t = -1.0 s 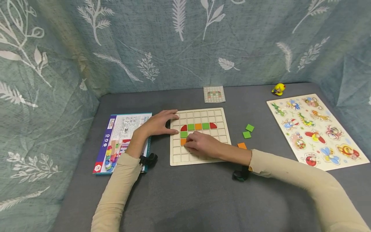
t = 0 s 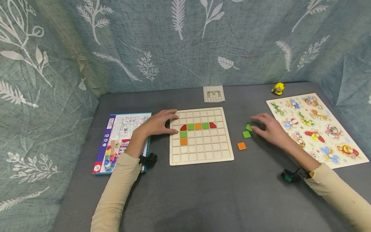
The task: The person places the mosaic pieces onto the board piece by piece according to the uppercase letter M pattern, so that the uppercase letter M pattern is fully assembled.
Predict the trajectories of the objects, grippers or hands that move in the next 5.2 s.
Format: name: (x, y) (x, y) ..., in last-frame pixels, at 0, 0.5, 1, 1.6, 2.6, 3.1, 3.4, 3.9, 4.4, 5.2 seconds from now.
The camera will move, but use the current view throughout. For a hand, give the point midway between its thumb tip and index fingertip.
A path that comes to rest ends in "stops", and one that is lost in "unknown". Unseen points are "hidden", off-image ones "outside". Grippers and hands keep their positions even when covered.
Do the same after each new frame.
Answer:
green square mosaic tile: (249, 128) (249, 128) (249, 127) (249, 127) (249, 127) (248, 127) (248, 127) (248, 125) (232, 124) (215, 131)
right hand: (241, 124) (242, 124) (242, 125) (240, 125) (239, 127) (239, 128) (239, 128) (238, 126) (222, 125) (206, 133)

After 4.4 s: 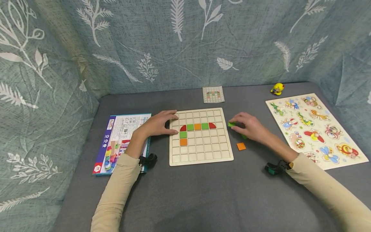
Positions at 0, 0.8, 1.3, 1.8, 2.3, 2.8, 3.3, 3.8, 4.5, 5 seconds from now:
green square mosaic tile: (231, 124) (214, 132) stops
right hand: (222, 126) (205, 133) (204, 134) (204, 135) (204, 135) (204, 135) (207, 135) (229, 136) (234, 143) (232, 145)

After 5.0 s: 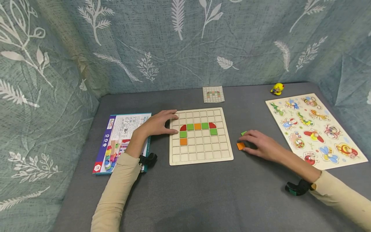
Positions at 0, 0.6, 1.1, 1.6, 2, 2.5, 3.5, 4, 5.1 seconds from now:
orange square mosaic tile: (241, 146) (241, 146) (240, 146) (241, 147) (241, 147) (241, 147) (232, 140) (216, 140) (214, 140)
right hand: (232, 145) (232, 145) (232, 147) (232, 148) (231, 148) (232, 148) (223, 142) (207, 141) (205, 141)

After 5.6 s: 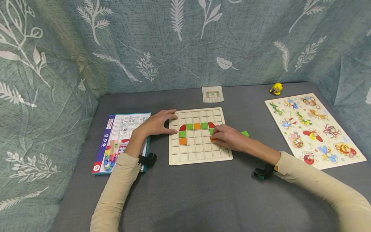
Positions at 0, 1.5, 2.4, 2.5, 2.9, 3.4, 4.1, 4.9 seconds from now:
right hand: (204, 140) (235, 136) stops

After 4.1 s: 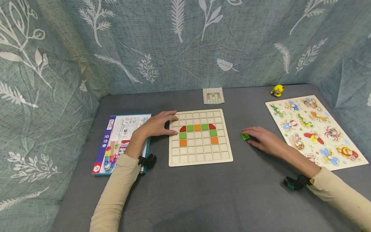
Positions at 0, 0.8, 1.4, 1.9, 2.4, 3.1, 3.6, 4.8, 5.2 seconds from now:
green square mosaic tile: (245, 137) (245, 137) (245, 137) (245, 137) (244, 138) (244, 138) (241, 140) (202, 135) (198, 134)
right hand: (236, 137) (235, 137) (235, 137) (234, 138) (234, 138) (233, 138) (230, 139) (195, 136) (189, 136)

